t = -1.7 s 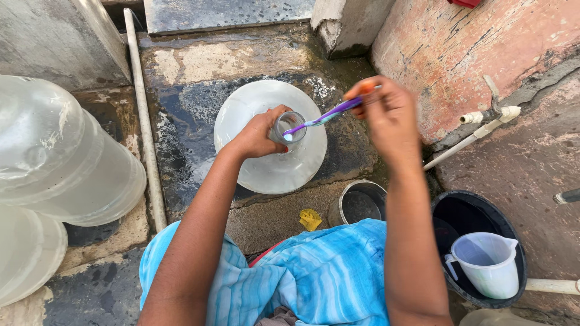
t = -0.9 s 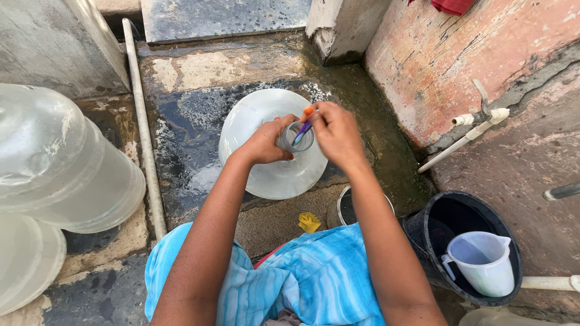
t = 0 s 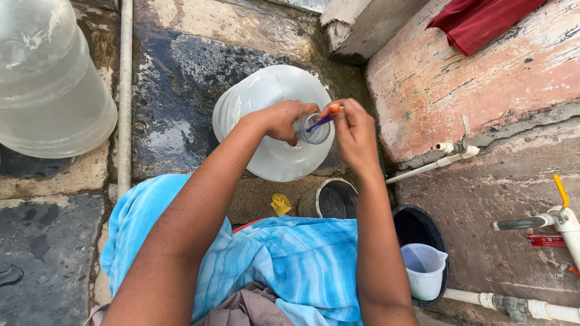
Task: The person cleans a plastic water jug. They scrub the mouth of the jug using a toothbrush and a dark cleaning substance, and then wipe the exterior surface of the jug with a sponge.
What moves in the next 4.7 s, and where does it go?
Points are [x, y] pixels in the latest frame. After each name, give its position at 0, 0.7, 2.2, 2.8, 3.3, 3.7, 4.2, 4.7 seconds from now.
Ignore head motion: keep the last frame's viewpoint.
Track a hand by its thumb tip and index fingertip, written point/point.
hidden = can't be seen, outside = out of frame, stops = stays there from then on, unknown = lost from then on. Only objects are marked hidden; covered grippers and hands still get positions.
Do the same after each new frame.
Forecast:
purple toothbrush: [322, 121] [323, 116] [336, 125] [341, 125] [340, 124] [328, 118] [312, 126] [314, 126]
left hand: [292, 147]/[318, 116] [317, 135]/[319, 96] [305, 145]/[319, 115] [300, 146]/[317, 110] [296, 149]/[314, 115] [304, 143]/[314, 102] [286, 148]/[310, 115] [289, 147]/[311, 114]
right hand: [334, 103]/[327, 113] [331, 102]/[325, 108] [354, 105]/[342, 121] [367, 105]/[352, 119] [365, 103]/[353, 114] [339, 99]/[330, 108] [320, 111]/[317, 116] [318, 110]/[317, 119]

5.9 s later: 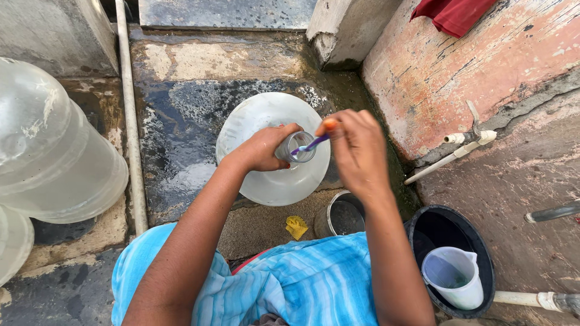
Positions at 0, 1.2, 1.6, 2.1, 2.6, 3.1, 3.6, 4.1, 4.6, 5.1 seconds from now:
purple toothbrush: [314, 143] [298, 144] [307, 145] [304, 149] [300, 151] [299, 154] hidden hidden hidden hidden
right hand: [327, 124]/[322, 134] [306, 122]/[301, 132] [317, 125]/[315, 137] [312, 137]/[313, 142] [307, 138]/[310, 145] [308, 136]/[303, 146] [298, 139]/[295, 144] [285, 149]/[286, 154] [287, 148]/[287, 155] [305, 146]/[302, 150]

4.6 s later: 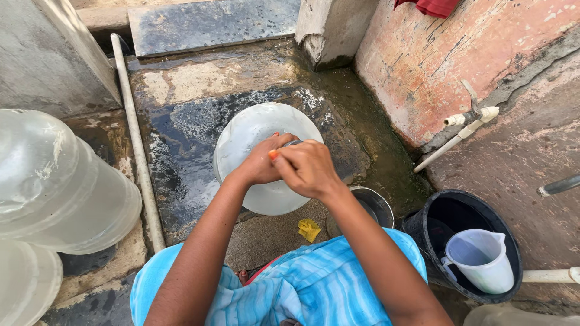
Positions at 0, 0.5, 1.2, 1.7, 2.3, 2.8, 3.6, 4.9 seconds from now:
purple toothbrush: hidden hidden [302, 148] [307, 147] [327, 145] [310, 136] [299, 135] [293, 141]
left hand: [293, 168]/[296, 146] [291, 175]/[297, 144] [292, 175]/[302, 144] [292, 174]/[301, 143] [291, 173]/[301, 143] [292, 156]/[280, 124] [276, 177]/[284, 141] [302, 176]/[291, 130]
right hand: [279, 155]/[281, 162] [295, 151]/[295, 155] [317, 132]/[321, 151] [336, 134]/[334, 150] [375, 133]/[365, 154] [332, 122]/[330, 132] [312, 126]/[305, 123] [299, 123]/[294, 125]

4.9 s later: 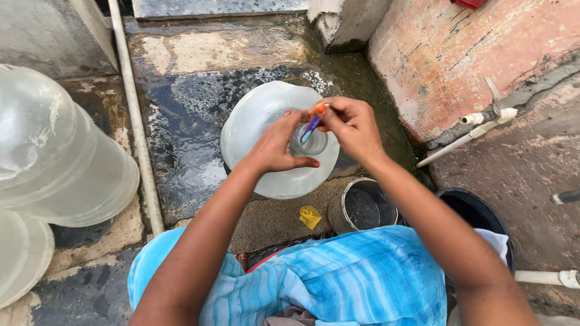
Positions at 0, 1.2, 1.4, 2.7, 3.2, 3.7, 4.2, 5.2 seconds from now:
clear plastic water jug: [279, 140] [280, 147] [282, 146] [282, 145] [285, 141] [282, 149] [290, 149] [266, 126]
purple toothbrush: [311, 127] [306, 145] [304, 152] [310, 157] [313, 146] [310, 153] [335, 168] [368, 188]
left hand: [314, 165]/[306, 115] [294, 167]/[313, 134] [297, 167]/[310, 140] [287, 175]/[305, 145] [312, 163]/[310, 130] [278, 177]/[304, 145] [293, 173]/[313, 141] [296, 127]/[289, 92]
right hand: [320, 109]/[312, 110] [317, 144]/[306, 136] [317, 155]/[306, 150] [329, 148]/[318, 148] [320, 134]/[317, 133] [325, 140]/[315, 148] [304, 164]/[304, 160] [375, 175]/[371, 174]

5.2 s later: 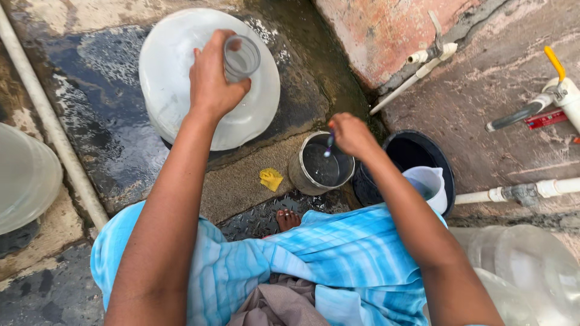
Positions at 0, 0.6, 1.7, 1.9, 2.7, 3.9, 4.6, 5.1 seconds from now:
clear plastic water jug: [210, 81] [225, 87] [223, 112] [218, 110] [211, 106] [217, 103] stops
purple toothbrush: [331, 140] [315, 152] stops
yellow sponge: [271, 179] [265, 168] [266, 106] [235, 119] [232, 107] hidden [286, 82] [277, 78]
left hand: [245, 80]/[231, 37] [251, 66]/[225, 22] [246, 71]/[229, 61] [242, 69]/[217, 69] [226, 66]/[200, 62] [227, 71]/[208, 65] [229, 63]/[209, 56] [233, 62]/[212, 54]
right hand: [336, 126]/[333, 125] [266, 185]/[272, 172] [283, 99]/[291, 88] [255, 126]/[251, 113] [266, 114]/[264, 95] [222, 39]/[217, 26] [283, 94]/[290, 78] [286, 82]/[277, 69]

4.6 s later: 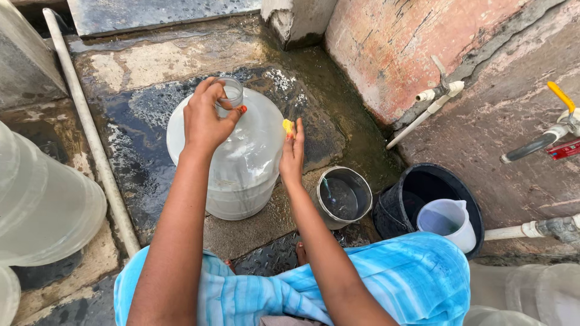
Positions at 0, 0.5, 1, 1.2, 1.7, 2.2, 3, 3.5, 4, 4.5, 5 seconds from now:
clear plastic water jug: [229, 149] [230, 150] [236, 146] [233, 154] [214, 150] [194, 159] [191, 155] [189, 148] [187, 146] stops
yellow sponge: [288, 127] [278, 125] [278, 169] [272, 143] [258, 140] [258, 156] [209, 115] [240, 143] [273, 157] [270, 155] [281, 163]
left hand: [240, 112]/[223, 108] [243, 111]/[225, 106] [248, 107]/[230, 105] [249, 104]/[228, 111] [175, 113]/[153, 91] [133, 122]/[119, 121] [128, 120]/[118, 119] [116, 115]/[104, 118] [111, 116]/[103, 117] [104, 112]/[91, 115] [110, 113]/[92, 123]
right hand: [289, 135]/[296, 120] [292, 125]/[284, 113] [253, 202]/[278, 168] [261, 164]/[273, 136] [274, 142]/[261, 119] [269, 151]/[262, 138] [234, 123]/[210, 102] [250, 155]/[244, 136] [273, 161]/[278, 151] [268, 162]/[276, 152] [296, 157]/[283, 156]

